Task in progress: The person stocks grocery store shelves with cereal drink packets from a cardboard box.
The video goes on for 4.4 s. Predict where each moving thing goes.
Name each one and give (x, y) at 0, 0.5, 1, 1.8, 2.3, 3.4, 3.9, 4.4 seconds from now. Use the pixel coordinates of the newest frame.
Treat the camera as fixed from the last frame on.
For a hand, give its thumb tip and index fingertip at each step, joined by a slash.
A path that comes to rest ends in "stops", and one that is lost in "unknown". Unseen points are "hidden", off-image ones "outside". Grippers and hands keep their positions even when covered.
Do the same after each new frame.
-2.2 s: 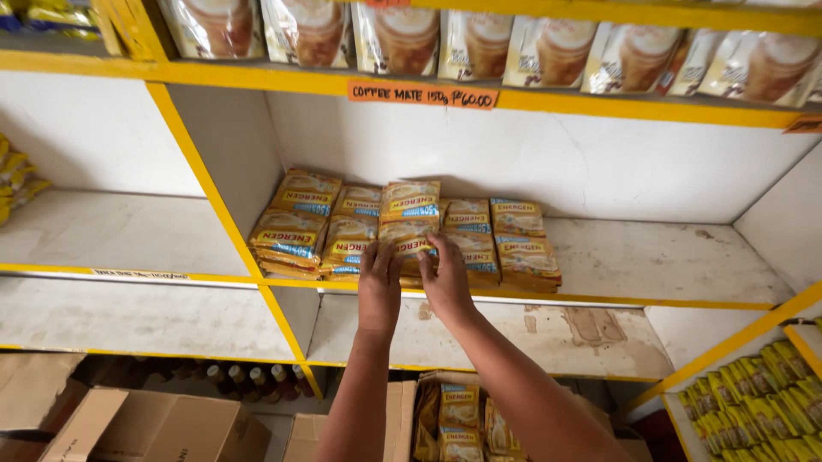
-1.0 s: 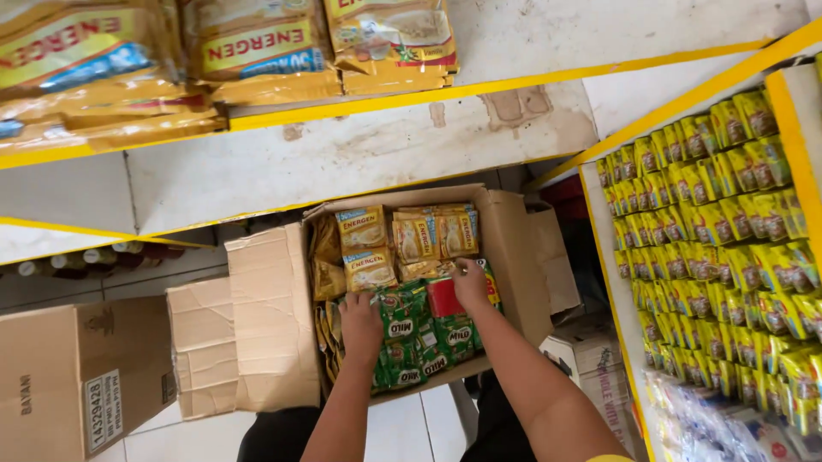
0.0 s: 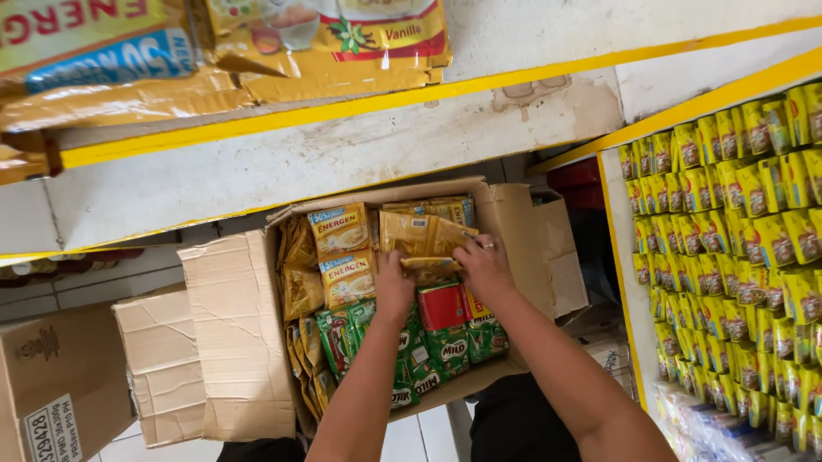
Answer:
yellow Energen sachet bundle: (426, 243) (401, 338) outside outside outside outside outside outside
left hand: (414, 274)/(402, 255) (334, 336)/(353, 295) outside outside outside outside outside outside
right hand: (468, 269)/(463, 260) (417, 360)/(419, 322) outside (486, 417)/(437, 432) outside outside outside outside

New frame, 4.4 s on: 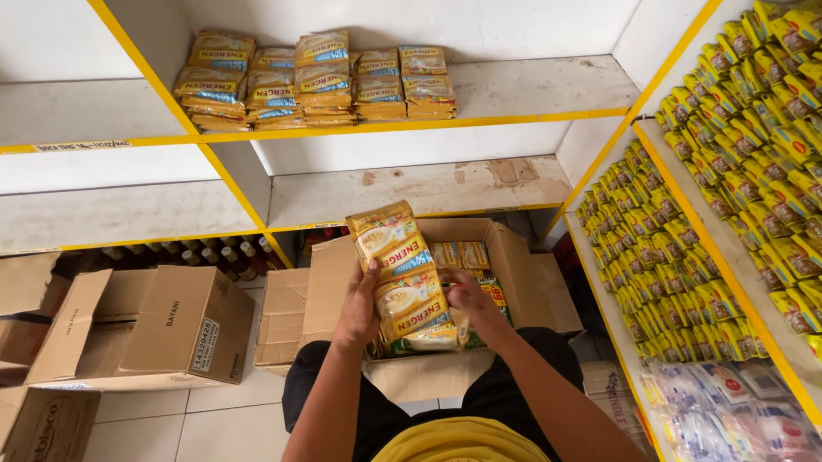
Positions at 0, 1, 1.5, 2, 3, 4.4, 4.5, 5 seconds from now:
yellow Energen sachet bundle: (399, 272) (400, 320) (398, 318) (400, 335) (397, 247) (370, 69) (368, 71) (358, 49)
left hand: (372, 261)/(382, 246) (378, 301)/(383, 287) (363, 307)/(385, 295) (374, 302)/(392, 286) (376, 233)/(364, 206) (364, 53)/(340, 29) (358, 56)/(341, 32) (363, 95)/(345, 59)
right hand: (454, 292)/(445, 271) (424, 302)/(417, 274) (446, 265)/(432, 242) (459, 284)/(451, 277) (439, 224)/(423, 209) (387, 92)/(392, 78) (390, 94)/(393, 82) (377, 91)/(388, 68)

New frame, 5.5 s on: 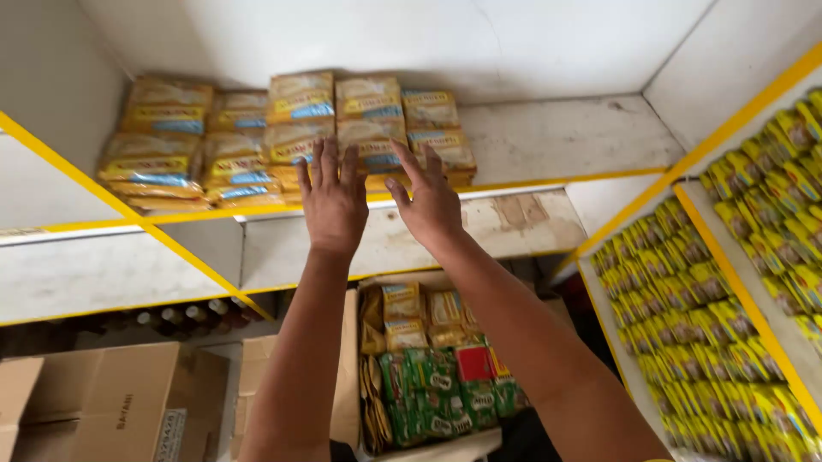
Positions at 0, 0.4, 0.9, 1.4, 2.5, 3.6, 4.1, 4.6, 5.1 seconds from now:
yellow Energen sachet bundle: (403, 316) (403, 316) (407, 319) (399, 314) (435, 432) (415, 452) outside outside (422, 442)
left hand: (361, 175)/(351, 143) (397, 333)/(394, 332) (400, 378)/(395, 369) (378, 361)/(373, 350) (408, 408)/(394, 408) outside outside outside outside
right hand: (389, 185)/(398, 144) (415, 331)/(417, 329) (417, 344)/(427, 342) (420, 315)/(426, 319) (464, 404)/(461, 403) (464, 416)/(453, 414) outside outside (449, 416)/(437, 388)

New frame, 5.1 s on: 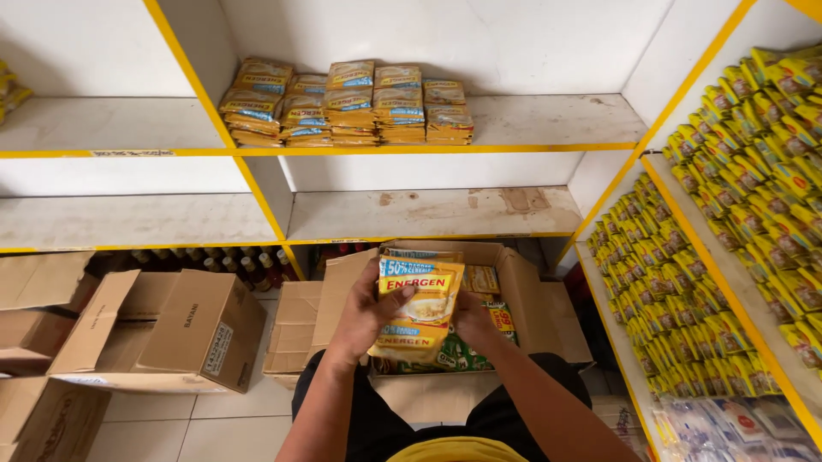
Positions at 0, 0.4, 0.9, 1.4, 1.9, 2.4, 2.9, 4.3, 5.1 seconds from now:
yellow Energen sachet bundle: (415, 305) (385, 303) (395, 299) (417, 324) (400, 312) (433, 200) (444, 124) (436, 91) (433, 81)
left hand: (410, 289)/(407, 271) (375, 268)/(354, 256) (380, 278)/(370, 254) (401, 294)/(389, 264) (383, 283)/(375, 260) (418, 173)/(411, 157) (434, 122)/(411, 87) (432, 128)/(426, 104) (384, 306)/(378, 302)
right hand: (437, 307)/(430, 291) (413, 311)/(410, 279) (432, 304)/(426, 284) (439, 318)/(418, 310) (436, 314)/(421, 297) (452, 223)/(467, 189) (457, 138)/(466, 114) (452, 117)/(454, 112) (410, 325)/(409, 306)

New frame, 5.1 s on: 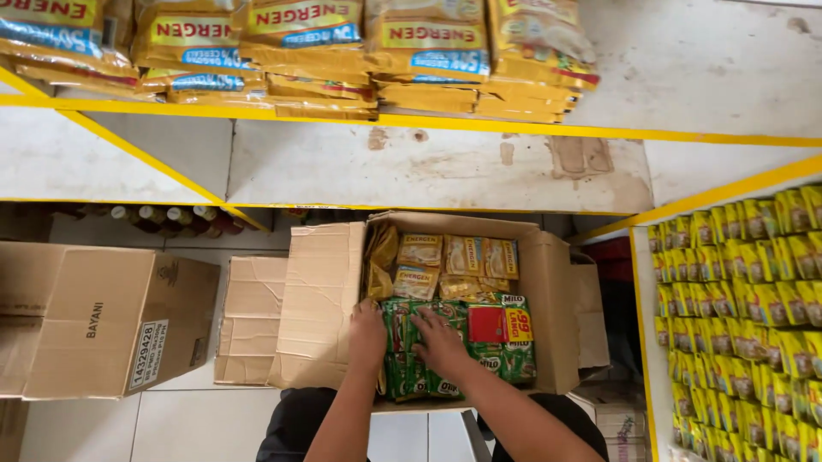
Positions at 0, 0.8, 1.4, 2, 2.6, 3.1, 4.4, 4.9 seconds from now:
yellow Energen sachet bundle: (381, 262) (402, 287) (444, 322) outside (422, 446) (449, 415) outside outside
left hand: (380, 311)/(372, 302) (417, 315)/(412, 312) (362, 356)/(379, 348) outside (398, 422)/(377, 400) (387, 450)/(325, 409) outside outside
right hand: (413, 342)/(414, 313) (444, 300)/(426, 313) (472, 378)/(474, 347) outside (461, 453)/(474, 443) (506, 440)/(511, 426) (463, 391)/(426, 434) outside/(430, 420)

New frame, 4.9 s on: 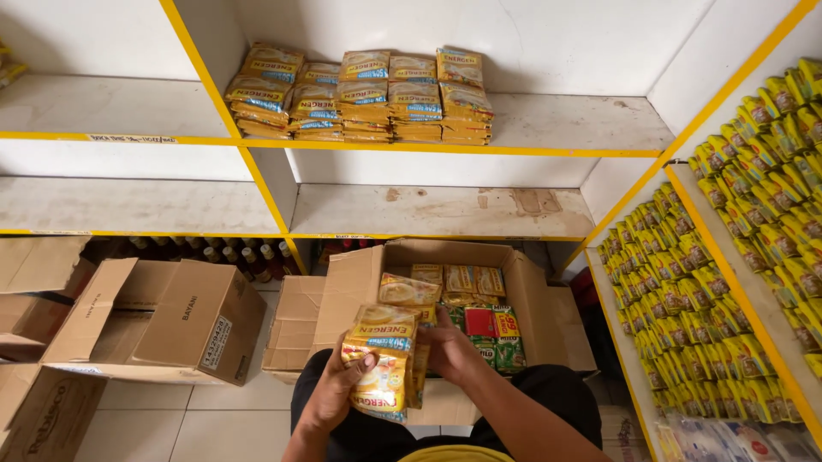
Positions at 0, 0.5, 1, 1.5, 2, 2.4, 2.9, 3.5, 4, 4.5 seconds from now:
yellow Energen sachet bundle: (389, 349) (399, 329) (403, 345) (383, 316) (392, 304) (398, 315) (418, 321) (380, 292) (342, 176) (324, 90)
left hand: (372, 354)/(370, 331) (389, 341)/(360, 305) (386, 322)/(389, 301) (369, 272)/(351, 268) (376, 285)/(386, 275) (370, 288)/(386, 279) (411, 319)/(406, 295) (362, 266)/(356, 241) (325, 192)/(312, 143) (306, 92)/(278, 52)
right hand: (420, 326)/(422, 301) (417, 325)/(415, 292) (420, 332)/(429, 285) (399, 330)/(388, 301) (409, 292)/(409, 266) (450, 320)/(434, 344) (458, 286)/(432, 280) (414, 311)/(414, 275) (371, 191)/(370, 164) (350, 105)/(350, 88)

